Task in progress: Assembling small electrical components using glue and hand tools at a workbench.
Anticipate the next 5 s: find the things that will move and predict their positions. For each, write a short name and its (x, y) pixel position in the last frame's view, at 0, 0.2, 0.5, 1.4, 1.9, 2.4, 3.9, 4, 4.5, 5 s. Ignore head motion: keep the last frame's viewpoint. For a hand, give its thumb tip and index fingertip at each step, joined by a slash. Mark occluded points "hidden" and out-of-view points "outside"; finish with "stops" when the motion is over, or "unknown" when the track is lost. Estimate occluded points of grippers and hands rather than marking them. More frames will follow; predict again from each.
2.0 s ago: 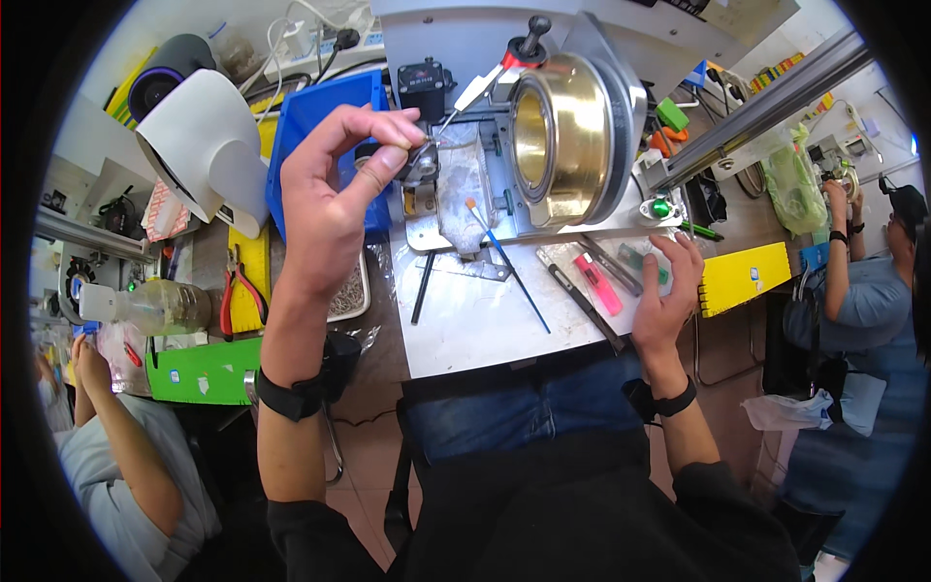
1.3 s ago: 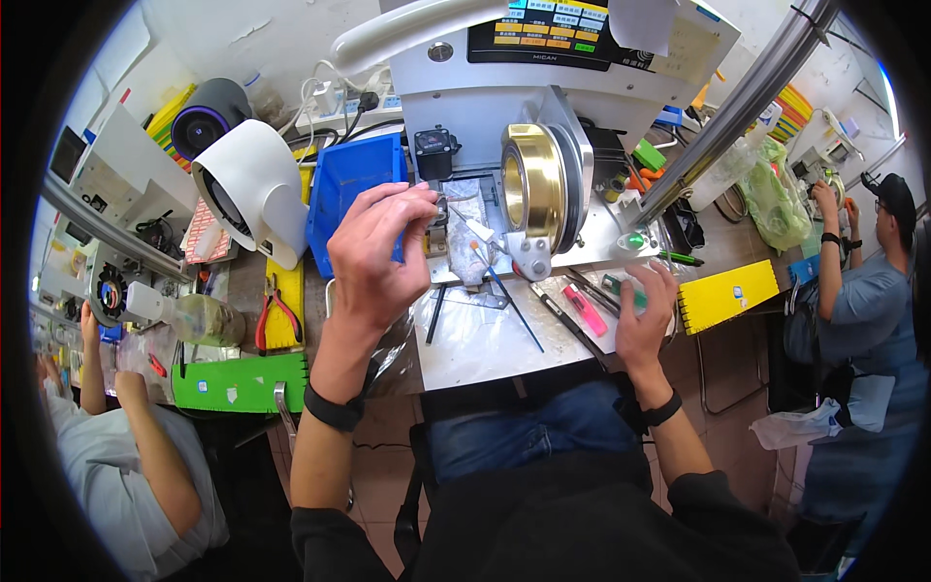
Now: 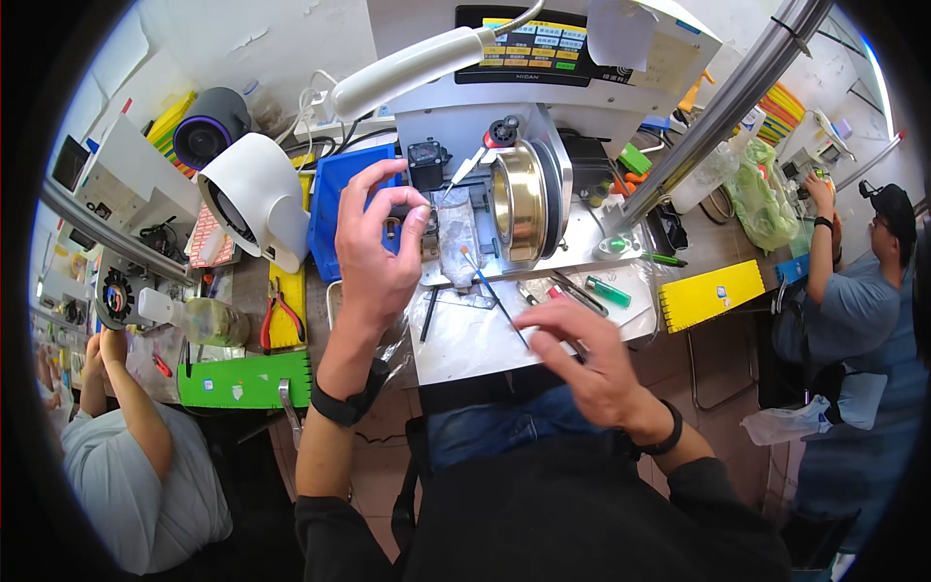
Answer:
black thread snips: (580, 294) (580, 294) (580, 294) (580, 294) (580, 294) (580, 294) (584, 303) (571, 297) (465, 252) (457, 245)
left hand: (419, 211)/(415, 203) (430, 220)/(426, 211) (433, 241)/(433, 230) (419, 258)/(423, 244) (435, 219)/(441, 208) (411, 216)/(420, 198) (420, 192)/(423, 190) (422, 190)/(423, 187) (433, 178)/(429, 174) (435, 178)/(430, 176)
right hand: (541, 341)/(525, 320) (464, 256)/(436, 264) (449, 213)/(438, 225) (456, 227)/(449, 236) (456, 239)/(447, 250) (463, 239)/(453, 250) (589, 313)/(581, 289) (565, 328)/(546, 291) (463, 234)/(463, 215) (458, 229)/(465, 230)

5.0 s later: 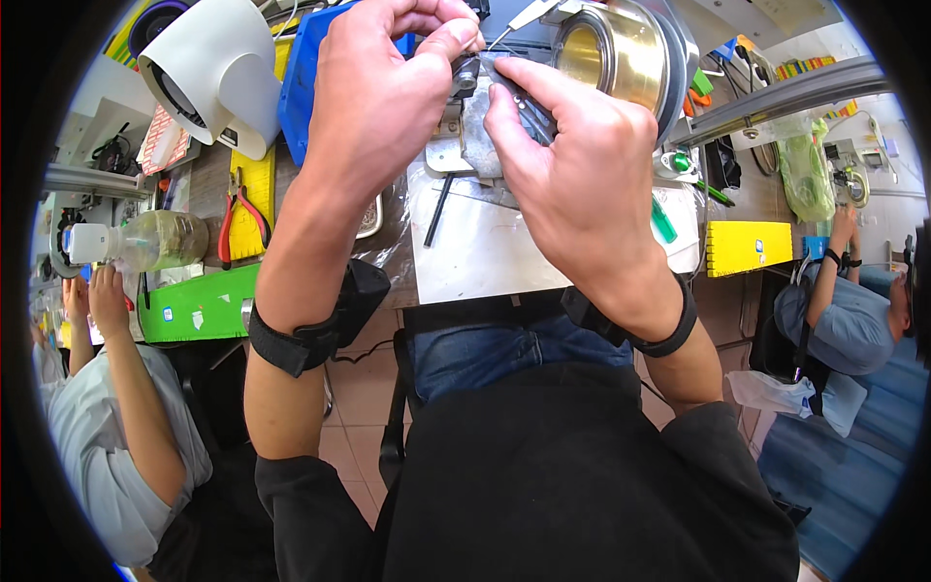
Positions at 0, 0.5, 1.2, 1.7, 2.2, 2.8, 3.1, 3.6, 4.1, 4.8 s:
black thread snips: (528, 111) (588, 281) (631, 219) stops
tiny wire-wound component: hidden hidden hidden (458, 106) (463, 115) (476, 59) (482, 53) (489, 58) (512, 168) (469, 162)
left hand: (468, 26)/(460, 24) (283, 8)/(286, 6) (311, 73)/(302, 61) (446, 124)/(427, 123) (451, 121)/(427, 128) (466, 59)/(459, 48) (470, 55)/(463, 48) (466, 70)/(477, 55) (494, 176)/(495, 167) (462, 165)/(452, 161)
right hand: (504, 95)/(513, 98) (569, 277)/(569, 240) (577, 252)/(567, 228) (495, 69)/(478, 79) (489, 66)/(477, 73) (494, 64)/(480, 69) (486, 187)/(467, 170) (613, 7)/outside (620, 19)/outside (818, 90)/(816, 98)

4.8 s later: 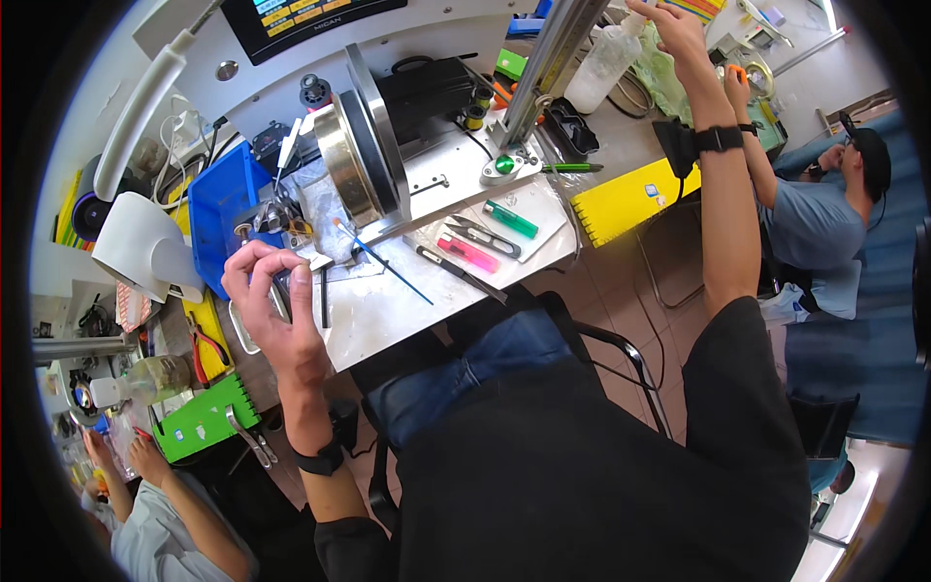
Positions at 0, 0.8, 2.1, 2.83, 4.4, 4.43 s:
white glue bottle with blue nozzle: (634, 23) (613, 153) (435, 189) (433, 189) (362, 317) (350, 312)
tiny wire-wound component: (310, 262) (326, 256) (319, 252) hidden (328, 265) (328, 266)
right hand: (642, 7)/(647, 16) (687, 127)/(589, 110) (486, 155)/(433, 151) (479, 148)/(428, 149) (396, 338)/(415, 314) (383, 334)/(401, 311)

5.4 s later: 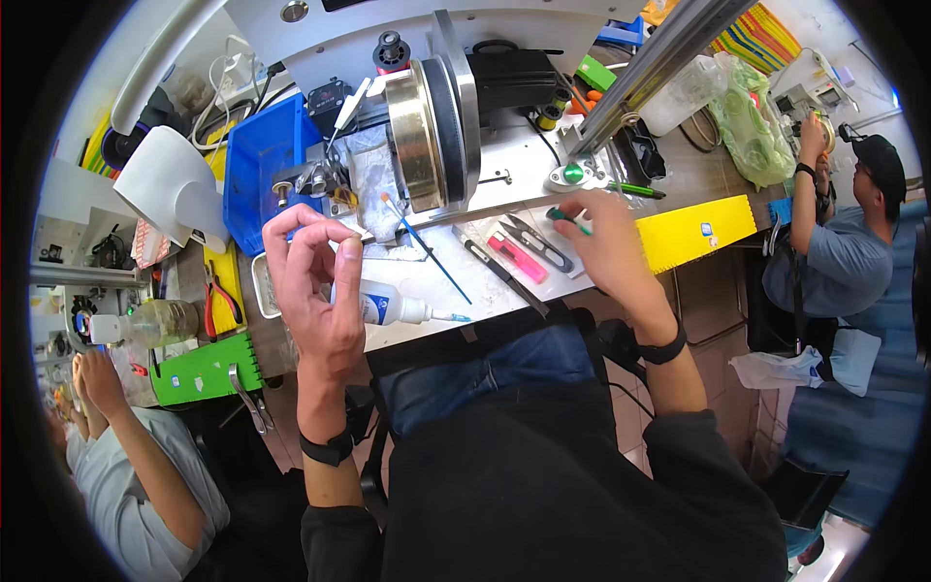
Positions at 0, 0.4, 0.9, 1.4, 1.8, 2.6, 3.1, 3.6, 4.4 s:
white glue bottle with blue nozzle: (384, 304) (384, 304) (384, 304) (384, 304) (384, 304) (384, 304) (405, 280) (499, 215) (475, 202)
green lighter: (569, 218) (660, 193) (549, 320) (525, 323) (521, 325) (552, 253) (567, 215) stops
right hand: (562, 223)/(567, 212) (678, 199)/(683, 183) (548, 278)/(546, 352) (520, 290)/(530, 350) (515, 290)/(528, 349) (521, 237)/(540, 209) (455, 289)/(449, 267) (595, 187)/(512, 153) (567, 177)/(487, 157)

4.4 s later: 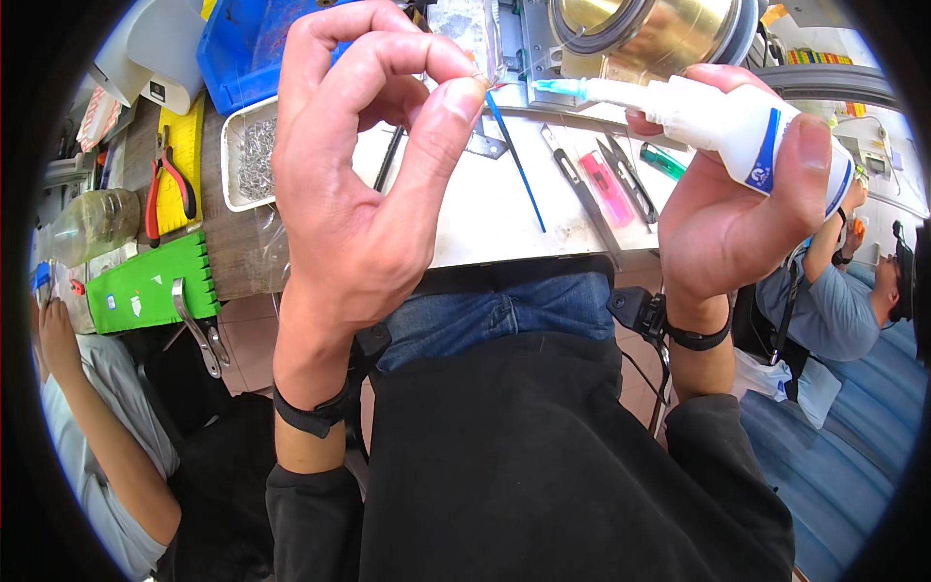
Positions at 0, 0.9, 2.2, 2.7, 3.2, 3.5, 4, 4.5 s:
white glue bottle with blue nozzle: (745, 131) (743, 129) (742, 129) (739, 130) (793, 199) (889, 239) (861, 100) (875, 115)
tiny wire-wound component: (489, 84) (488, 85) (486, 86) (485, 84) (479, 92) (450, 105) (441, 103) (457, 102)
left hand: (436, 95)/(446, 68) (438, 102)/(448, 71) (479, 109)/(496, 82) (447, 106)/(456, 85) (463, 96)/(451, 86) (439, 112)/(430, 104) (424, 109)/(419, 100) (441, 106)/(436, 98)
right hand: (830, 172)/(708, 72) (820, 152)/(709, 69) (820, 155)/(717, 75) (813, 141)/(708, 72) (820, 185)/(754, 152) (903, 253)/(888, 212) (847, 77)/(845, 110) (674, 218)/(669, 199)

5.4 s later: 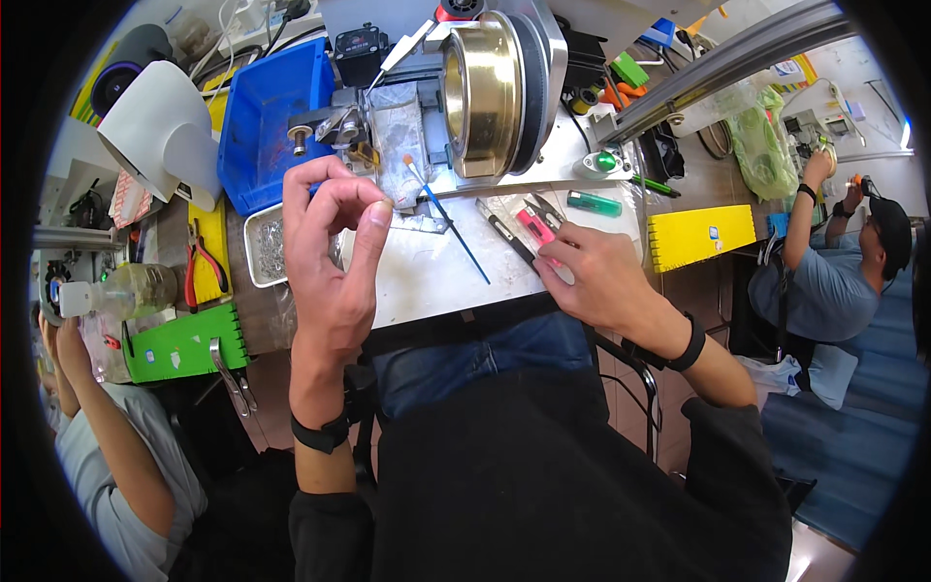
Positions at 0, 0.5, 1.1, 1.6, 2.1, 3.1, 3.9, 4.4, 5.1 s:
dark metal utility knife: (516, 244) (515, 252) (529, 274) (581, 275) (505, 251) (494, 250) (533, 280) (514, 261) (514, 261)
tiny wire-wound component: (391, 204) (391, 204) (395, 200) (399, 201) (402, 196) hidden (399, 198) (376, 166) hidden
right hand: (546, 266)/(550, 257) (545, 260)/(524, 246) (544, 271)/(515, 257) (584, 274)/(578, 215) (502, 232)/(473, 200) (488, 232)/(454, 203) (520, 288)/(512, 251) (558, 249)/(530, 222) (501, 129)/(487, 112)

